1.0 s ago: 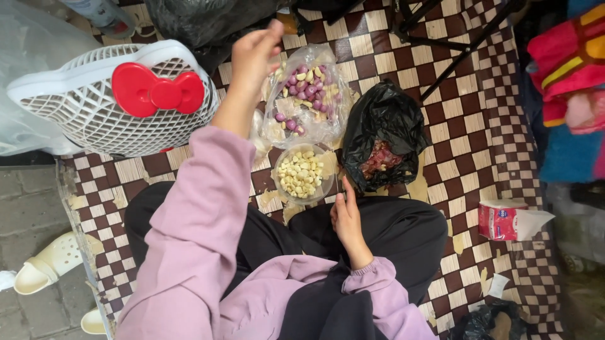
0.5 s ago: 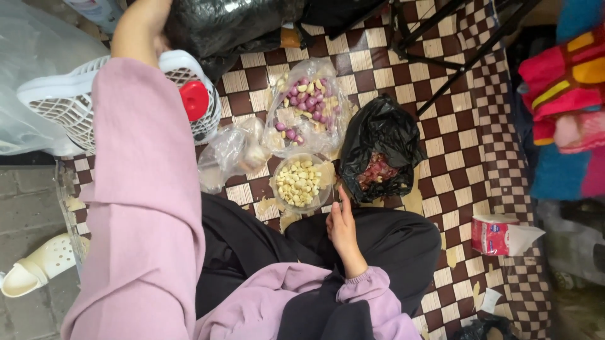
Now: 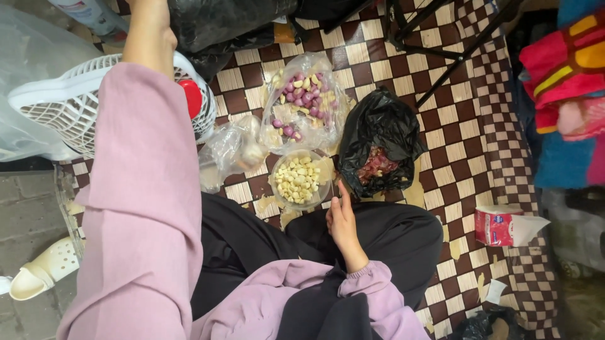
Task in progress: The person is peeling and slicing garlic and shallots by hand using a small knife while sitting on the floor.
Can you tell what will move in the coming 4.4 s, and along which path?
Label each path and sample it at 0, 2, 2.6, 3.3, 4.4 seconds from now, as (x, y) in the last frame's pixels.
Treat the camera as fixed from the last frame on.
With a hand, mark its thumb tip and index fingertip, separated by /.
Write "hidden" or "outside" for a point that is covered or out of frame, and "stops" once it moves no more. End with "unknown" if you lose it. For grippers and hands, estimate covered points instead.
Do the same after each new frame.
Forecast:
small kitchen knife: (334, 188) (338, 181) (336, 181) (335, 180) (333, 176)
black parcel with brown tape and white label: (251, 40) (251, 40) (219, 9) outside (245, 54)
left hand: outside outside (220, 17)/(230, 23) outside (248, 151)/(239, 149)

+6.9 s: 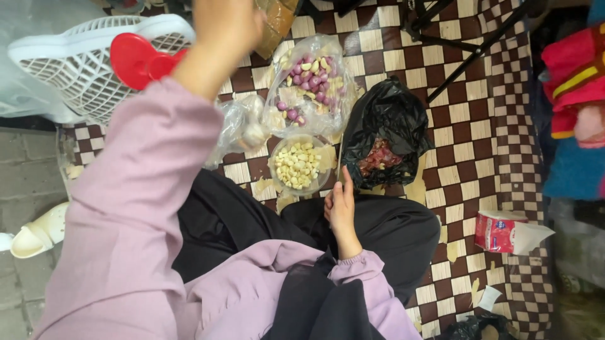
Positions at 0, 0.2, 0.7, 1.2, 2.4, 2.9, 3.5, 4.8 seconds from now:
small kitchen knife: (339, 165) (341, 170) (342, 173) (343, 175) (305, 197) (297, 196) (301, 183) (321, 183)
right hand: (340, 183)/(345, 166) (342, 186)/(346, 171) (343, 193)/(347, 177) (345, 197)/(348, 178) (306, 201)/(303, 185) (301, 198)/(296, 187) (310, 194)/(301, 184) (325, 191)/(320, 185)

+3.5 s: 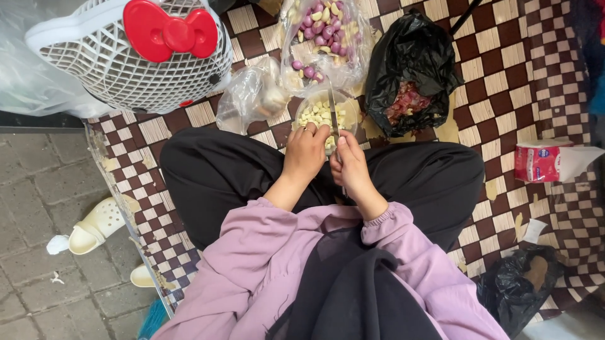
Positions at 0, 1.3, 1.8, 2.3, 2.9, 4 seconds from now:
small kitchen knife: (335, 127) (353, 128) (352, 128) (340, 142) (346, 132) (357, 131)
garlic clove: hidden hidden (332, 114) (335, 137) (328, 130) hidden
left hand: (325, 133)/(327, 136) (299, 69)/(294, 68) (330, 118)/(330, 109) (331, 137)/(327, 134) (331, 140)/(327, 135) (329, 65)/(333, 59)
right hand: (346, 137)/(334, 129) (359, 135)/(352, 131) (359, 135)/(351, 125) (342, 147)/(334, 134) (348, 137)/(347, 125) (360, 135)/(356, 124)

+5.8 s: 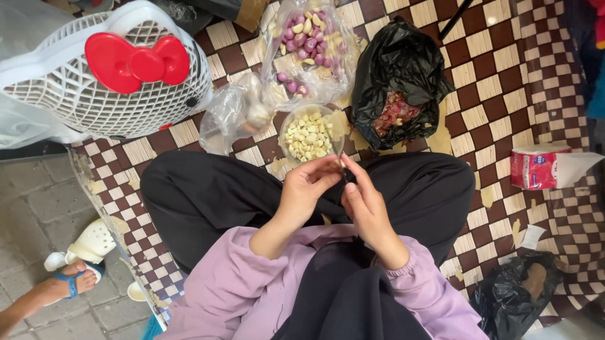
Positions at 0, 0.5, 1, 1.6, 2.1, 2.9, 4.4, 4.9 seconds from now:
small kitchen knife: (346, 173) (333, 168) (336, 172) (344, 164) (355, 158) (406, 115) (339, 147) (357, 144)
garlic clove: (340, 162) (340, 168) (345, 175) (348, 176) (347, 174) (336, 153) (348, 157) (348, 156)
left hand: (340, 176)/(337, 157) (337, 172)/(336, 167) (340, 176)/(337, 179) (344, 178)/(345, 175) (350, 179)/(349, 169) (336, 156)/(335, 142) (344, 163)/(339, 152) (338, 155)/(347, 152)
right hand: (351, 184)/(343, 158) (350, 195)/(345, 163) (355, 198)/(349, 171) (358, 189)/(347, 175) (368, 178)/(351, 171) (411, 120)/(408, 110) (350, 170)/(346, 153) (370, 161)/(359, 159)

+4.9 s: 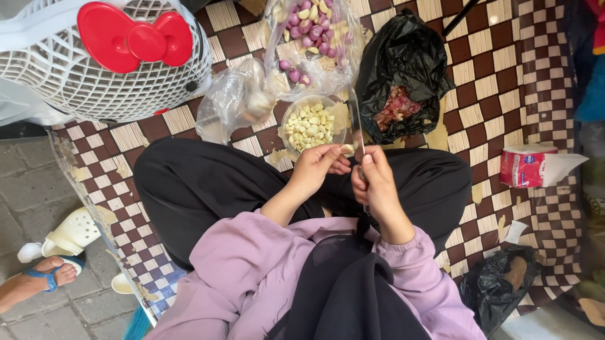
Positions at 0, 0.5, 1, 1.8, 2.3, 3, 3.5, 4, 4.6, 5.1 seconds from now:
small kitchen knife: (358, 137) (356, 143) (402, 107) (385, 105) (391, 102) (355, 152) (349, 160) (337, 154) (340, 149) (350, 164)
garlic clove: (347, 149) (336, 144) (332, 140) (334, 144) (337, 144) (340, 146) (341, 148) (342, 149) (345, 155) (344, 155)
left hand: (336, 147)/(346, 145) (340, 148)/(337, 137) (329, 140)/(331, 132) (333, 141)/(331, 136) (335, 146)/(336, 135) (339, 148)/(337, 138) (336, 148)/(339, 136) (342, 159)/(338, 145) stops
right hand: (370, 154)/(359, 152) (368, 154)/(356, 152) (407, 114)/(402, 113) (390, 118)/(402, 109) (394, 116)/(409, 104) (359, 163)/(357, 140) (354, 175)/(348, 146) (352, 185)/(351, 156) (350, 180)/(349, 152) (357, 184)/(351, 152)

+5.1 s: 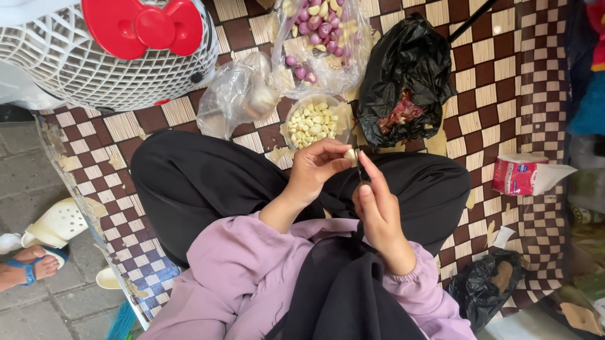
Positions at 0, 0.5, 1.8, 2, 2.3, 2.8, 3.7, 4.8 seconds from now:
small kitchen knife: (358, 165) (349, 150) (365, 154) (362, 154) (370, 152) (383, 148) (411, 120) (340, 145)
left hand: (354, 160)/(349, 146) (352, 162)/(345, 148) (347, 154)/(353, 141) (350, 157)/(352, 143) (348, 154)/(352, 141) (343, 149)/(348, 137) stops
right hand: (365, 186)/(360, 154) (359, 182)/(357, 150) (376, 178)/(363, 154) (374, 178)/(361, 154) (380, 175)/(369, 151) (391, 172)/(381, 148) (417, 122)/(418, 111) (353, 175)/(352, 145)

